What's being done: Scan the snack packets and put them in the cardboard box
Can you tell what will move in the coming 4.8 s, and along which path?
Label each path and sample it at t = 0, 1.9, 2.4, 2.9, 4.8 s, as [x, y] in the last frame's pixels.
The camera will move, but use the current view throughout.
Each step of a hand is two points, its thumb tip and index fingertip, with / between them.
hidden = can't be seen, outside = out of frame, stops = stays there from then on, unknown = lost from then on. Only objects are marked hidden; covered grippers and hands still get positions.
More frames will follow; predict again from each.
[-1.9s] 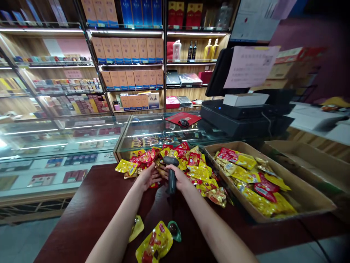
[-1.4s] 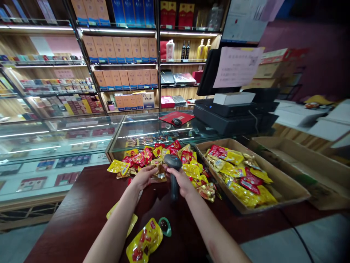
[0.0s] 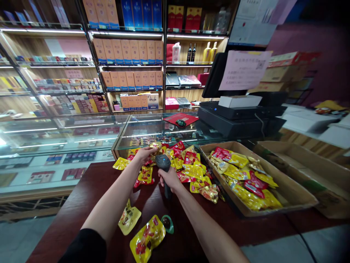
black handheld barcode scanner: [165, 171] [217, 158] [167, 174] [165, 176] [170, 172]
small yellow snack packet: [145, 175] [145, 175] [145, 175] [149, 173] [163, 150]
left hand: [159, 149]/[156, 149] [183, 144]/[186, 150] [145, 158]/[146, 163] [148, 166]/[149, 166] [166, 151]/[163, 151]
right hand: [159, 172]/[160, 175] [212, 149]/[210, 147] [162, 169]/[159, 168] [161, 171]/[160, 170] [165, 172]/[165, 175]

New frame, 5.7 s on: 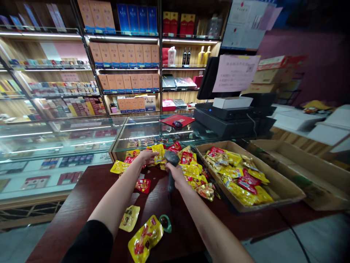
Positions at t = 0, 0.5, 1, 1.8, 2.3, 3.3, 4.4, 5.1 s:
black handheld barcode scanner: [171, 166] [185, 160] [256, 158] [185, 161] [161, 180] [176, 174] [161, 179] [159, 171]
small yellow snack packet: [159, 153] [167, 159] [228, 151] hidden hidden hidden hidden hidden
red snack packet: [143, 186] [143, 186] [143, 186] [143, 186] [141, 184] [157, 173] [154, 154] [151, 149]
left hand: [161, 153]/[159, 153] [162, 151]/[167, 155] [219, 139]/[225, 147] [159, 148]/[165, 153] [135, 183]/[136, 176] [155, 173]/[153, 173] [158, 154]/[152, 154] [155, 149]/[150, 149]
right hand: [166, 164]/[166, 163] [181, 152]/[180, 152] [250, 149]/[249, 148] [180, 156]/[179, 155] [154, 174]/[154, 175] [171, 168]/[169, 166] [155, 181]/[156, 184] [154, 173]/[155, 177]

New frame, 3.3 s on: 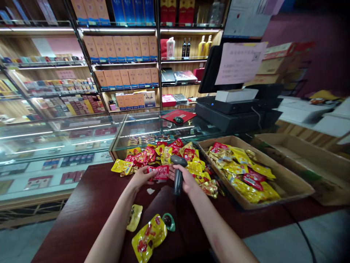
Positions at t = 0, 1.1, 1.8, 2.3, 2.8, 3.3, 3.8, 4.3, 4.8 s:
black handheld barcode scanner: [178, 172] [163, 178] [161, 170] [171, 159] [222, 158] [309, 174] [237, 169] [177, 205] [178, 187]
red snack packet: [159, 172] [155, 153] [152, 147] [156, 155] [204, 151] [268, 166] hidden hidden hidden
pale yellow snack pouch: [135, 217] [135, 217] [135, 217] [135, 217] [135, 217] [135, 217] [135, 217] [118, 213] [139, 180]
large yellow snack pouch with red print: [149, 237] [149, 237] [149, 237] [149, 237] [149, 237] [149, 237] [149, 237] [150, 236] [163, 192]
left hand: [157, 172]/[155, 171] [159, 153]/[153, 152] [156, 147]/[151, 147] [157, 152]/[155, 153] [194, 144]/[199, 148] [257, 149]/[264, 159] [195, 148]/[199, 154] [152, 227]/[154, 205] [163, 207]/[162, 183]
right hand: [173, 166]/[171, 165] [157, 180]/[158, 183] [156, 172]/[157, 176] [165, 155]/[164, 154] [214, 149]/[215, 149] [292, 162]/[290, 159] [225, 157]/[221, 156] [166, 206]/[161, 203] [170, 187]/[167, 184]

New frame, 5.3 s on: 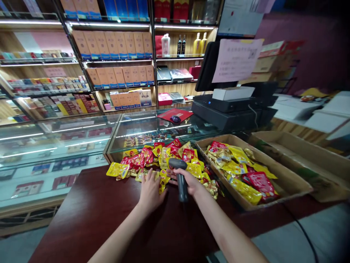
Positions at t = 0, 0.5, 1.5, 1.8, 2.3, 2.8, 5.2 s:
black handheld barcode scanner: [180, 176] [181, 180] [168, 189] [168, 189] [169, 189] [179, 178] [166, 183]
pale yellow snack pouch: [142, 175] [149, 198] [149, 198] [149, 198] [149, 198] [149, 198] [147, 193]
large yellow snack pouch with red print: [162, 179] [161, 167] [151, 163] [151, 165] [153, 165] [162, 174] hidden
left hand: [167, 188]/[163, 177] [160, 181]/[158, 183] [154, 169]/[150, 165] [152, 170]/[149, 166] [157, 174]/[154, 169] [161, 170]/[159, 169] [151, 173]/[155, 176]
right hand: [174, 172]/[172, 170] [172, 175]/[172, 173] [157, 189]/[159, 194] [157, 188]/[159, 194] [157, 187]/[162, 193] [170, 170]/[172, 172] [159, 186]/[160, 185]

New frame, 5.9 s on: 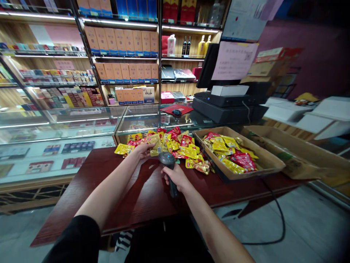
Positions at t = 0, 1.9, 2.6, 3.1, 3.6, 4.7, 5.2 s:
black handheld barcode scanner: [169, 169] [227, 134] [170, 144] [159, 148] [175, 155] [167, 152] [164, 149]
pale yellow snack pouch: [154, 142] [214, 129] hidden hidden hidden hidden hidden
red snack packet: hidden hidden [149, 140] [147, 142] [153, 148] [161, 130] [159, 127]
left hand: [157, 144]/[156, 142] [206, 125]/[209, 129] [144, 135]/[145, 137] [148, 148]/[147, 140] [156, 149]/[155, 151] [163, 132]/[160, 132] [161, 127]/[158, 128]
right hand: [162, 169]/[163, 172] [222, 128]/[221, 127] [166, 139]/[165, 138] [155, 144]/[155, 143] [172, 154]/[171, 151] [160, 152]/[163, 154] [158, 149]/[159, 152]

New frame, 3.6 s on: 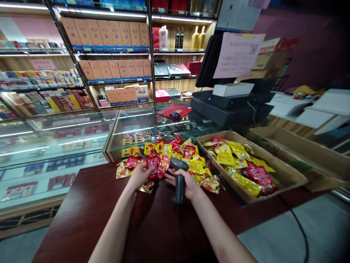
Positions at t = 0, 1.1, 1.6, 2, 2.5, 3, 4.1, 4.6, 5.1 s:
black handheld barcode scanner: [179, 176] [169, 174] [166, 170] [170, 168] [188, 166] [182, 170] [169, 180] [162, 179] [158, 182]
red snack packet: [152, 166] [160, 144] [157, 141] [158, 141] [168, 162] [234, 158] hidden hidden hidden
left hand: [156, 169]/[155, 170] [163, 147]/[159, 146] [160, 143]/[156, 141] [160, 144]/[157, 143] [168, 161]/[166, 161] [234, 154]/[235, 156] [139, 169]/[137, 165] [140, 177]/[133, 168] [140, 175]/[138, 175]
right hand: [175, 174]/[173, 171] [161, 175]/[164, 177] [159, 172]/[160, 174] [163, 168]/[163, 168] [182, 159]/[181, 158] unknown

